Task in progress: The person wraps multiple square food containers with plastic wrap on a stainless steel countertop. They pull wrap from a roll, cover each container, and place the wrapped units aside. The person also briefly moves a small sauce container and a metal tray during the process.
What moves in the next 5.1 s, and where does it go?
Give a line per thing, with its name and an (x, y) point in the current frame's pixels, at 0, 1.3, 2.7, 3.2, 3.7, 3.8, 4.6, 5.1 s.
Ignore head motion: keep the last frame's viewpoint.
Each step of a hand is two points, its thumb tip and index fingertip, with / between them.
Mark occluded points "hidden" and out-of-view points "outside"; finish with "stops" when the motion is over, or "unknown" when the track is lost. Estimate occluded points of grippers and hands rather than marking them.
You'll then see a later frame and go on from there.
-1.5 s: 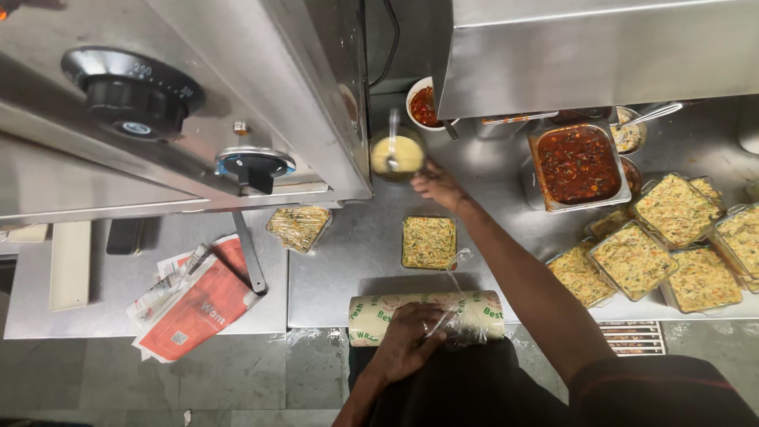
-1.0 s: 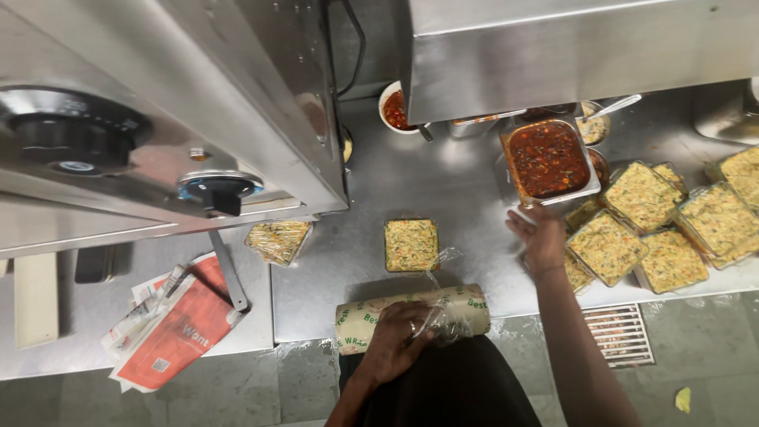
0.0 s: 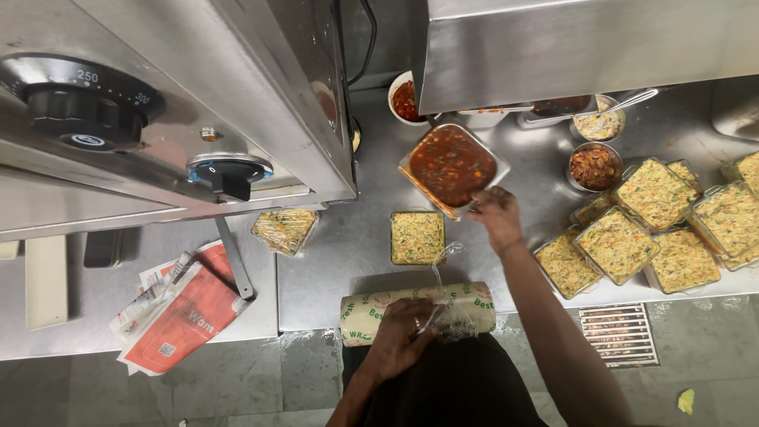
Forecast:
metal pan of red sauce: (453, 166) (385, 114) (382, 112) (382, 112) (382, 112) (382, 112) (394, 123) (415, 104)
white bowl of red sauce with spoon: (408, 100) (408, 100) (417, 95) (432, 123) (483, 177) (485, 179) (493, 177) (493, 177)
left hand: (435, 333)/(438, 312) (433, 333)/(436, 317) (431, 331)/(434, 318) (432, 324)/(433, 313) (432, 329)/(436, 305) (432, 330)/(437, 310) (436, 330)/(427, 331) (436, 332)/(428, 330)
right hand: (474, 195)/(491, 189) (385, 145)/(382, 151) (426, 120)/(419, 131) (444, 139)/(443, 142) (494, 199)/(481, 204) (488, 205)/(486, 212) (410, 151)/(403, 155) (439, 125)/(431, 131)

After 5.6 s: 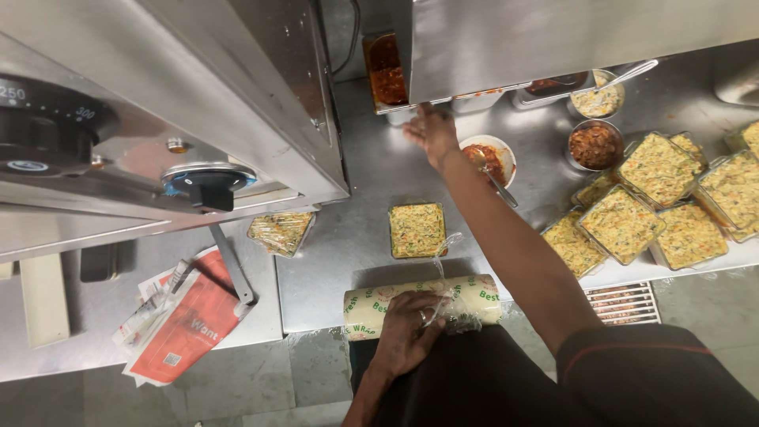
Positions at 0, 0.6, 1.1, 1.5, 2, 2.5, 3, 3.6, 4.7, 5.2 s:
white bowl of red sauce with spoon: (487, 164) (480, 150) (477, 137) stops
roll of plastic wrap: (421, 307) (421, 309) (420, 305) (417, 299) (417, 300) (416, 294) (422, 294) (420, 296) (421, 301) (427, 293)
left hand: (440, 323)/(443, 308) (439, 327)/(443, 310) (441, 334)/(444, 319) (437, 334)/(439, 323) (442, 348)/(447, 334) (424, 286)/(426, 286) (381, 284)/(381, 280) (372, 300)/(357, 286) (395, 288)/(381, 264) (370, 250)/(372, 246)
right hand: (424, 105)/(419, 106) (464, 183)/(466, 176) (450, 221)/(447, 210) (455, 227)/(457, 219) (442, 242)/(447, 232) (444, 282)/(440, 282) (464, 268)/(453, 271) (468, 263)/(457, 269) (471, 253)/(458, 255) (473, 233)/(462, 235)

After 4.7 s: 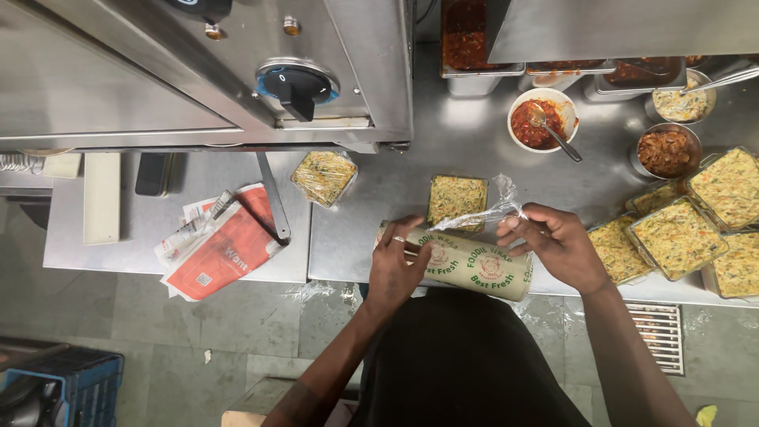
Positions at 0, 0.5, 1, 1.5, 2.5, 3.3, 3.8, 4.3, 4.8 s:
roll of plastic wrap: (454, 261) (462, 254) (461, 243) (456, 243) (457, 246) (448, 261) (456, 260) (455, 267) (438, 227)
square glass container of yellow food: (458, 203) (458, 203) (458, 203) (458, 203) (458, 203) (443, 211) (442, 211) (446, 214) (453, 267)
left hand: (431, 243)/(422, 216) (416, 199)/(418, 196) (443, 152)/(441, 141) (437, 157)/(436, 159) (431, 153)/(430, 151) (410, 188)/(420, 180) (414, 181)/(421, 184) (411, 184)/(422, 193) (420, 222)/(425, 229)
right hand: (516, 224)/(502, 224) (522, 206)/(509, 207) (495, 159)/(494, 165) (494, 170)/(497, 189) (473, 158)/(474, 141) (474, 185)/(465, 174) (484, 206)/(478, 205) (490, 221)/(482, 215) (504, 191)/(500, 184)

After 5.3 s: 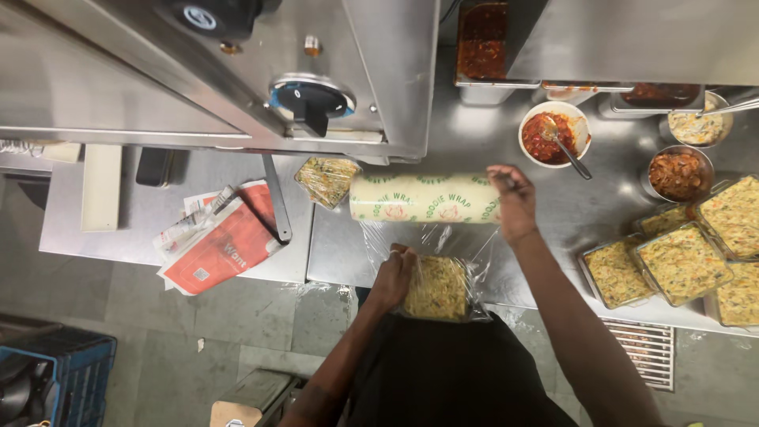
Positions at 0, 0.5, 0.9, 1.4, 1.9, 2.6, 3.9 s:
roll of plastic wrap: (427, 198) (457, 314) (455, 286) (433, 299) stops
square glass container of yellow food: (434, 288) (431, 204) (457, 231) (464, 257) (475, 281) (479, 297) (503, 336)
left hand: (409, 252)/(410, 255) (391, 186)/(388, 187) (415, 204)/(408, 200) (431, 222)/(424, 213) (445, 251)/(416, 234) (455, 251)/(453, 253) (453, 276)/(426, 241)
right hand: (489, 173)/(489, 168) (530, 281)/(531, 267) (511, 254)/(519, 234) (466, 205)/(466, 213) (459, 229)/(468, 238) (456, 229)/(465, 234) (523, 268)/(439, 237)

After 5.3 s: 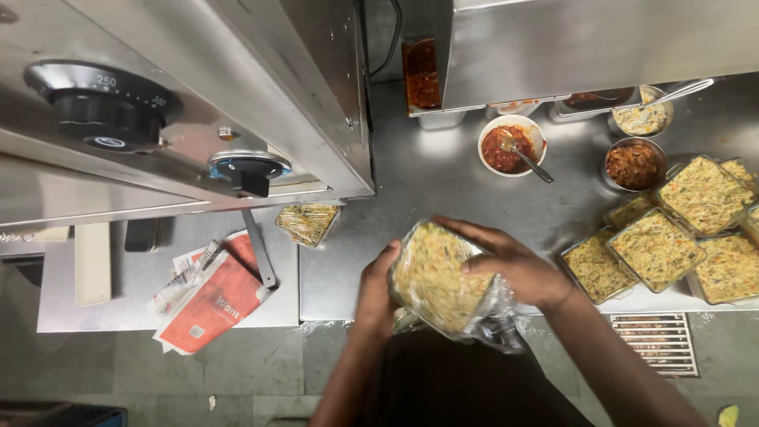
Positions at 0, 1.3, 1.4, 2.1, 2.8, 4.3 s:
roll of plastic wrap: hidden (402, 294) (410, 289) (411, 264) (432, 257) (462, 280)
square glass container of yellow food: (442, 279) (371, 256) (346, 259) (314, 282) stops
left hand: (395, 239)/(419, 242) (326, 272)/(341, 271) (308, 280)/(313, 278) (321, 294)/(286, 302) (402, 233)/(402, 231) (410, 252)/(414, 249)
right hand: (458, 272)/(430, 223) (439, 299)/(441, 239) (441, 317)/(432, 251) (446, 285)/(453, 230) (461, 275)/(502, 213) (488, 290)/(477, 230)

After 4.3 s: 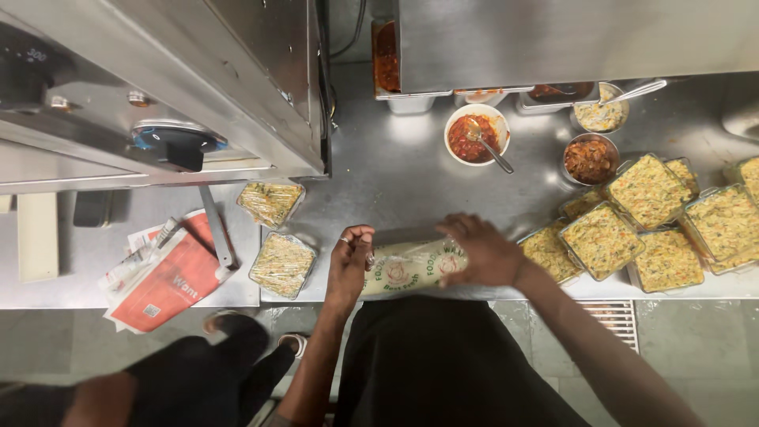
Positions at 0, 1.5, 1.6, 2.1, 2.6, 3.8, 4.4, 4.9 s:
roll of plastic wrap: (415, 266) (416, 258) (413, 263) (409, 269) (406, 272) (426, 254) (422, 245) (422, 277)
square glass container of yellow food: (601, 241) (597, 226) (595, 229) (588, 230) (432, 208) (433, 198) stops
left hand: (369, 237)/(374, 234) (396, 296)/(392, 297) (394, 301)/(390, 302) (392, 317)/(387, 313) (394, 328)/(390, 324) (386, 237)/(384, 230) (386, 284)/(382, 287) (399, 204)/(395, 209)
right hand: (443, 276)/(436, 217) (565, 264)/(645, 210) (564, 258)/(642, 210) (544, 249)/(628, 222) (409, 231)/(455, 202) (500, 228)/(472, 213) (480, 309)/(477, 305) (492, 230)/(493, 226)

